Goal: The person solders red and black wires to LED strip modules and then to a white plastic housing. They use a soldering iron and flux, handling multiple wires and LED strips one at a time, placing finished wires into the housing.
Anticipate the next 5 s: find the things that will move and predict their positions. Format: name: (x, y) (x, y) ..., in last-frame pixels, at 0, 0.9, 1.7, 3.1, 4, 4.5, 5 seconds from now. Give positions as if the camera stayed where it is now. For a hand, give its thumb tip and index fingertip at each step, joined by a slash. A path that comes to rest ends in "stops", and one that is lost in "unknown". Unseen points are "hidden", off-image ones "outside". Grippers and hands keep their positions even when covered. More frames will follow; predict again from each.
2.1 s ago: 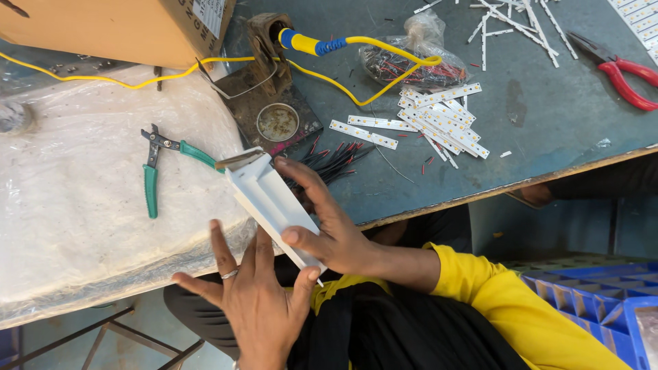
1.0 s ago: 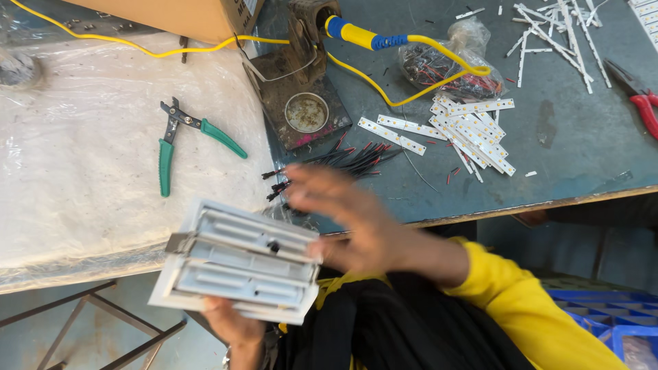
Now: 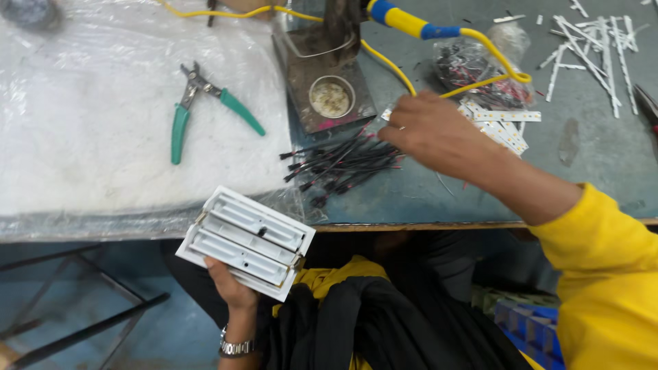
white plastic housing: (247, 243) (270, 219) (272, 234) (278, 210) (273, 207) (275, 213) (275, 207)
black and red connector wire: hidden (379, 124) (361, 291) (360, 249) (336, 225) (327, 212) (315, 215)
left hand: (207, 260)/(223, 228) (239, 234)/(267, 214) (262, 265)/(271, 227) (286, 228)/(284, 202) (277, 219)/(279, 201) (283, 216)/(277, 211) (289, 216)/(287, 213)
right hand: (400, 142)/(386, 134) (418, 111)/(415, 108) (329, 277)/(325, 272) (323, 243)/(320, 236) (313, 228)/(317, 216) (324, 215)/(326, 197) (311, 239)/(309, 192)

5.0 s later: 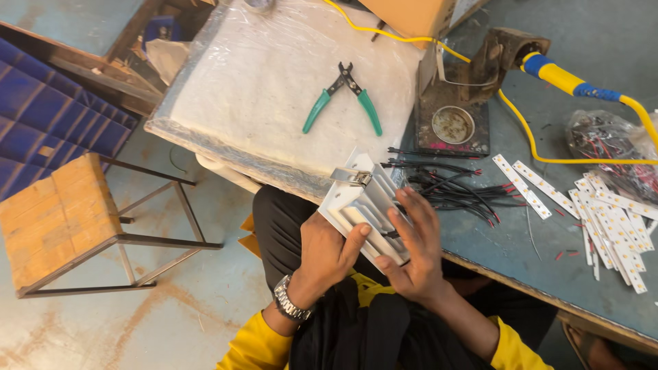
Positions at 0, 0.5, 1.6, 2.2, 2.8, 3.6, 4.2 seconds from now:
white plastic housing: (365, 209) (367, 177) (345, 137) (377, 154) stops
black and red connector wire: (391, 234) hidden (373, 135) (391, 136) (384, 95) (383, 99) (402, 103)
bunch of black and red wires: (452, 187) (452, 187) (452, 187) (434, 184) (429, 175) (423, 180) (448, 217)
left hand: (368, 225)/(364, 223) (369, 193)/(336, 200) (322, 133)/(316, 112) (384, 142)/(389, 121) (392, 98)/(396, 83) (384, 107)/(399, 98) (399, 112)/(408, 105)
right hand: (377, 256)/(396, 211) (396, 198)/(392, 156) (401, 206)/(397, 185) (449, 216)/(440, 157) (449, 189)/(416, 139) (444, 179)/(415, 150) (472, 211)/(438, 181)

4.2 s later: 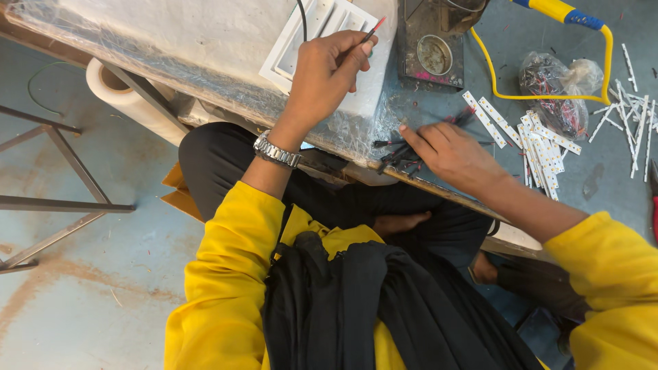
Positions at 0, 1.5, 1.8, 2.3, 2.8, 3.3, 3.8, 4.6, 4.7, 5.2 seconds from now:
black and red connector wire: (366, 37) (301, 116) (345, 126) (338, 127) (350, 127) (360, 125) (371, 132) (388, 115) (387, 115) (372, 118)
bunch of black and red wires: (416, 152) (595, 209) (594, 196) stops
pile of white LED strips: (543, 152) (543, 152) (543, 152) (553, 162) (535, 157) (466, 151) stops
thin solder wire: (494, 168) (494, 168) (494, 168) (494, 168) (494, 168) hidden hidden hidden hidden (503, 206)
left hand: (374, 41)/(380, 37) (310, 123)/(307, 124) (344, 130)/(340, 122) (341, 129)/(339, 121) (348, 133)/(348, 122) (354, 132)/(357, 119) (359, 140)/(358, 135) (368, 123)/(365, 118) (364, 121)/(363, 116) (349, 127)/(348, 119)
right hand: (424, 151)/(397, 123) (621, 214)/(570, 181) (619, 231)/(592, 178) (492, 194)/(536, 150) (484, 185)/(521, 149) (431, 191)/(447, 146) (449, 151)/(453, 126) (344, 234)/(340, 225) (340, 232)/(340, 226) (504, 214)/(514, 211)

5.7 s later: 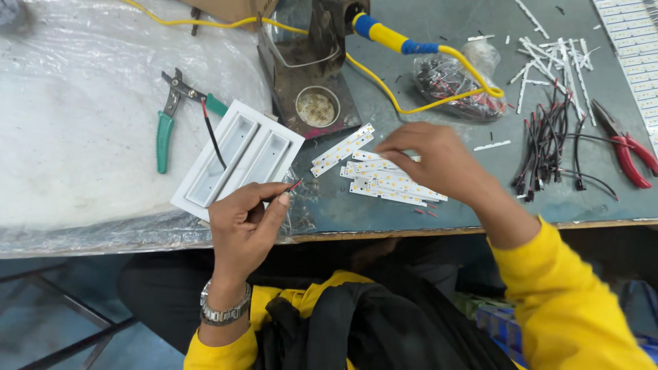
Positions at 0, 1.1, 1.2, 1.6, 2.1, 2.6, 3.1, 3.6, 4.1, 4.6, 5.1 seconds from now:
white plastic housing: (239, 162) (239, 162) (239, 162) (239, 162) (239, 162) (239, 162) (250, 179) (244, 186) stops
black and red connector wire: (288, 189) (259, 174) (259, 174) (259, 174) (259, 174) (259, 174) (283, 234) (291, 238) (290, 234) (264, 217) (294, 218)
white LED strip: (342, 145) (318, 125) (311, 126) (300, 129) (323, 115) (407, 170) (355, 173) (326, 164) (280, 191) stops
thin solder wire: (378, 147) hidden hidden hidden (446, 146) stops
left hand: (287, 192)/(286, 181) (228, 314)/(252, 312) (230, 310)/(252, 309) (260, 331)/(274, 335) (264, 325)/(267, 338) (279, 223)/(262, 212) (265, 220)/(267, 197) (308, 238)/(309, 210) (312, 235)/(313, 221) (285, 208)/(284, 201) (303, 214)/(302, 208)
right hand: (389, 159)/(387, 150) (333, 124)/(325, 116) (328, 126)/(321, 119) (312, 130)/(301, 120) (339, 113)/(326, 105) (410, 162)/(404, 135) (366, 177)/(358, 143) (358, 157)/(337, 146) (323, 175)/(294, 173) (314, 174)/(289, 171) (322, 209)/(313, 193)

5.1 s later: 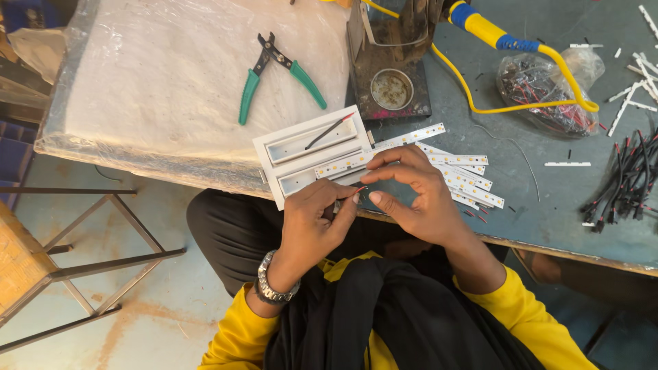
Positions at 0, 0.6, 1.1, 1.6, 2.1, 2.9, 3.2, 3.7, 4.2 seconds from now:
black and red connector wire: (355, 193) (358, 208) (360, 191) (370, 186) (359, 183) (365, 195) (368, 195) stops
left hand: (353, 197)/(353, 191) (353, 215)/(354, 211) (360, 201)/(360, 194) (372, 192)/(366, 187) (361, 189)/(359, 189) (368, 202)/(371, 193) (373, 202)/(376, 194) (377, 201)/(381, 194) (383, 200)/(388, 190)
right hand: (372, 197)/(368, 179) (373, 212)/(370, 202) (385, 196)/(381, 171) (383, 189)/(379, 183) (376, 190)/(370, 184) (398, 131)/(421, 55) (403, 132)/(427, 55) (431, 96)/(434, 54) (451, 72)/(460, 39)

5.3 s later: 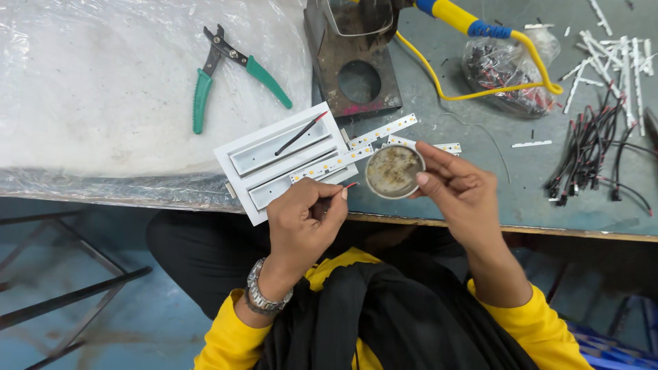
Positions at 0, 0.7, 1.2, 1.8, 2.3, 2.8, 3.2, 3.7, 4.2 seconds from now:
black and red connector wire: (347, 188) (333, 174) (326, 178) (330, 185) (325, 195) (329, 191) stops
round flux tin: (395, 172) (384, 171) (383, 172) (383, 172) (376, 177) (376, 179) (376, 181) (378, 183) (382, 180)
left hand: (342, 191)/(336, 191) (333, 177)/(343, 160) (331, 180)/(320, 166) (330, 188)/(322, 191) (323, 198)/(320, 198) stops
right hand: (421, 175)/(421, 143) (400, 178)/(399, 148) (397, 180)/(395, 150) (393, 187)/(393, 155) (388, 186)/(384, 155) (389, 185)/(383, 155) (391, 187)/(385, 157) (392, 193)/(386, 163) (394, 189)/(390, 160)

